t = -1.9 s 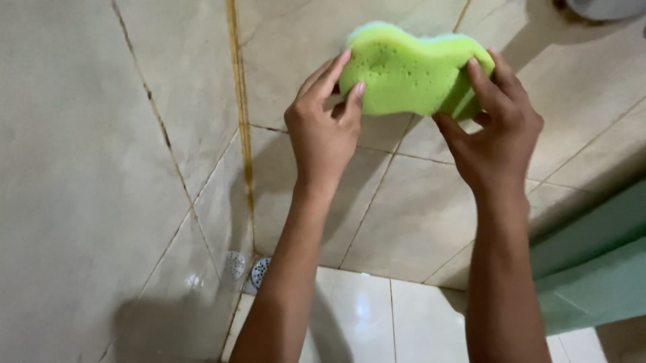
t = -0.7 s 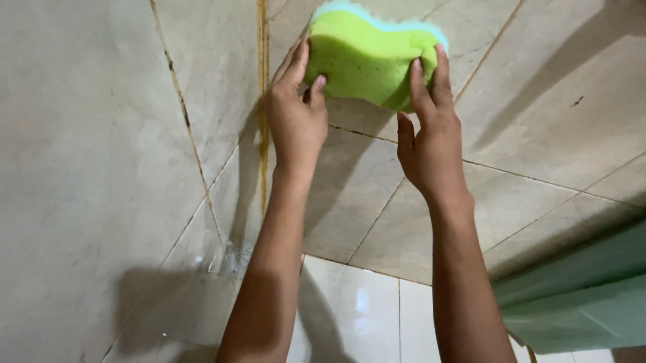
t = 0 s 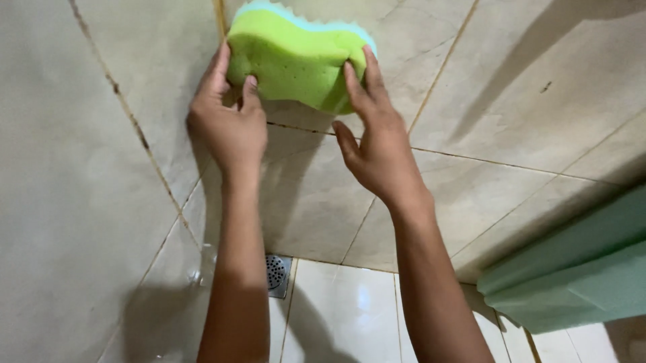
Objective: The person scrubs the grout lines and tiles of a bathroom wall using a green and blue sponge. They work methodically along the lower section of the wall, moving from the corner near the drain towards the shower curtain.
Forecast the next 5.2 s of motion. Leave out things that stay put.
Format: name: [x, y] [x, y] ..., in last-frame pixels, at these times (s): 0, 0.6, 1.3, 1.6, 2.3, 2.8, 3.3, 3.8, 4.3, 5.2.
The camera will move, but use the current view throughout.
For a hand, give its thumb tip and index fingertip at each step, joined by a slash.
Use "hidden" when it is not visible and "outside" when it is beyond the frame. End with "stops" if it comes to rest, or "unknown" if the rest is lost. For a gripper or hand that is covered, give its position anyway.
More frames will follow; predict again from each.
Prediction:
green and blue sponge: [300, 58] [361, 53] [430, 43] [418, 60] [465, 40] outside [438, 19] outside outside outside
left hand: [248, 83]/[227, 47] [309, 74]/[290, 31] [369, 76]/[359, 31] [370, 88]/[359, 43] [395, 80]/[381, 22] outside [392, 40]/outside [422, 1]/outside outside outside
right hand: [333, 127]/[341, 63] [416, 97]/[416, 57] [471, 83]/[492, 34] [455, 99]/[473, 55] [475, 100]/[531, 41] [490, 24]/outside [468, 65]/[495, 18] [532, 43]/outside outside outside

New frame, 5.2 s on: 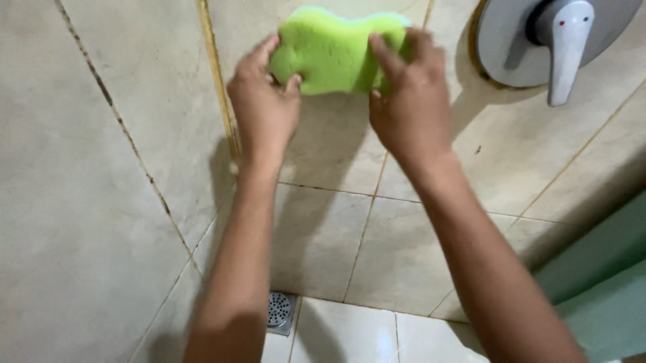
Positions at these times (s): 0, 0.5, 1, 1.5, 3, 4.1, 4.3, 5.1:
green and blue sponge: [338, 52] [317, 159] [337, 216] [337, 219] outside outside outside outside
left hand: [297, 77]/[273, 34] [289, 188]/[263, 162] [323, 248]/[305, 235] [321, 259]/[313, 248] unknown
right hand: [378, 89]/[373, 38] [353, 184]/[344, 142] [377, 208]/[370, 193] [376, 209]/[367, 196] outside outside outside outside

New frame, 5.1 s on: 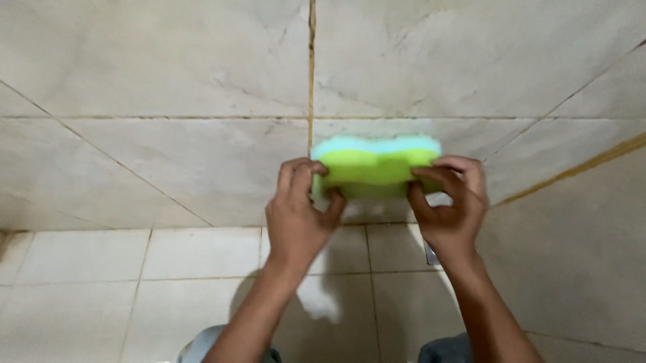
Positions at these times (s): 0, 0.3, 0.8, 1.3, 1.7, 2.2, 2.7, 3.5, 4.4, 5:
green and blue sponge: [376, 166] [372, 172] [372, 180] [364, 198] [367, 206] [369, 201] [363, 211] [387, 204] [497, 133] [514, 150]
left hand: [332, 192]/[321, 171] [338, 193]/[322, 177] [337, 203]/[325, 183] [333, 223]/[322, 204] [341, 220]/[330, 205] [344, 215]/[333, 197] [336, 223]/[333, 208] [361, 226]/[351, 208] [434, 177]/[437, 157] [459, 181]/[468, 165]
right hand: [418, 184]/[418, 170] [408, 185]/[407, 173] [403, 193]/[401, 180] [390, 212]/[391, 198] [388, 212]/[388, 202] [390, 210]/[387, 198] [381, 215]/[375, 207] [408, 211]/[406, 204] [542, 147]/[559, 135] [554, 166]/[553, 141]

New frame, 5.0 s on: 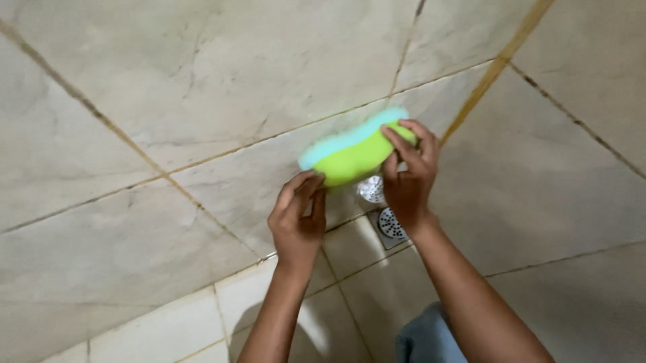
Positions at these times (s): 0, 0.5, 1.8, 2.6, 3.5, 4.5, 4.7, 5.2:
green and blue sponge: [355, 148] [372, 155] [421, 160] [381, 190] [317, 210] [211, 207] [198, 208] [183, 211]
left hand: [321, 191]/[318, 177] [340, 195]/[338, 180] [403, 194]/[395, 178] [357, 213]/[364, 200] [287, 239]/[278, 222] [166, 247]/[141, 239] [151, 246]/[129, 238] [134, 247]/[106, 236]
right hand: [396, 148]/[383, 130] [410, 155]/[397, 139] [463, 156]/[457, 147] [406, 191]/[403, 184] [341, 207]/[336, 197] [258, 208]/[251, 194] [245, 215]/[235, 193] [223, 212]/[216, 189]

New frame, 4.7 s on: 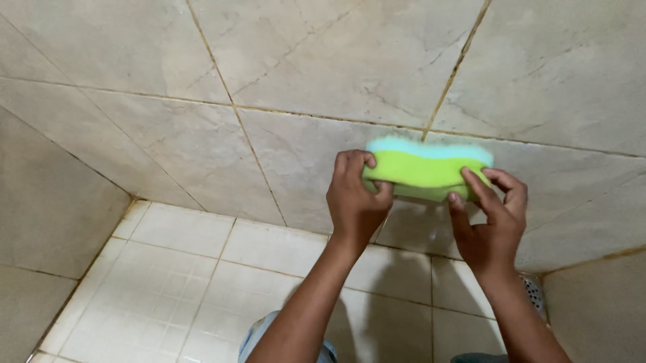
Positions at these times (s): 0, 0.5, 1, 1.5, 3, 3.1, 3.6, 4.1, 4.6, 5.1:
green and blue sponge: [428, 168] [421, 164] [441, 160] [426, 161] [373, 161] [373, 165] [369, 176] [362, 185] [354, 197] [347, 210]
left hand: [377, 178]/[371, 163] [371, 171]/[363, 153] [380, 166]/[371, 150] [370, 169]/[359, 153] [335, 182]/[324, 153] [336, 184]/[323, 152] [334, 190]/[320, 164] [332, 200]/[319, 174] [322, 211]/[314, 187] [315, 225]/[311, 202]
right hand: [453, 196]/[465, 172] [445, 182]/[457, 160] [467, 180]/[479, 164] [451, 189]/[463, 169] [396, 190]/[399, 169] [395, 193]/[399, 174] [388, 197]/[390, 180] [379, 207]/[377, 191] [371, 218]/[369, 200] [363, 230]/[360, 217]

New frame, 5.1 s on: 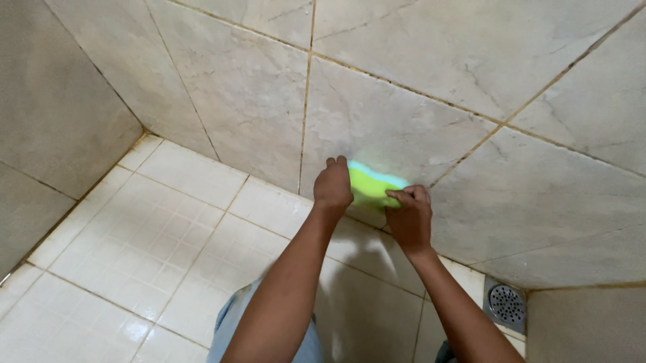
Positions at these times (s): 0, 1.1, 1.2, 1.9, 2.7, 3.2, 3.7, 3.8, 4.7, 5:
green and blue sponge: [376, 186] [373, 208] [381, 191] [442, 140] [474, 158] [467, 142] [426, 126] [416, 125] [390, 110] [374, 118]
left hand: [340, 193]/[341, 170] [350, 205]/[341, 186] [352, 198]/[341, 171] [403, 148]/[395, 115] [429, 163]/[425, 129] [421, 153]/[417, 115] [387, 131]/[383, 99] [378, 128]/[374, 99] [349, 112]/[340, 83] [336, 121]/[329, 94]
right hand: [387, 207]/[389, 194] [383, 223]/[388, 211] [394, 212]/[399, 199] [458, 175]/[473, 160] [501, 191]/[511, 167] [488, 180]/[502, 157] [445, 167]/[459, 143] [433, 165]/[443, 137] [415, 148]/[423, 118] [397, 155]/[395, 127]

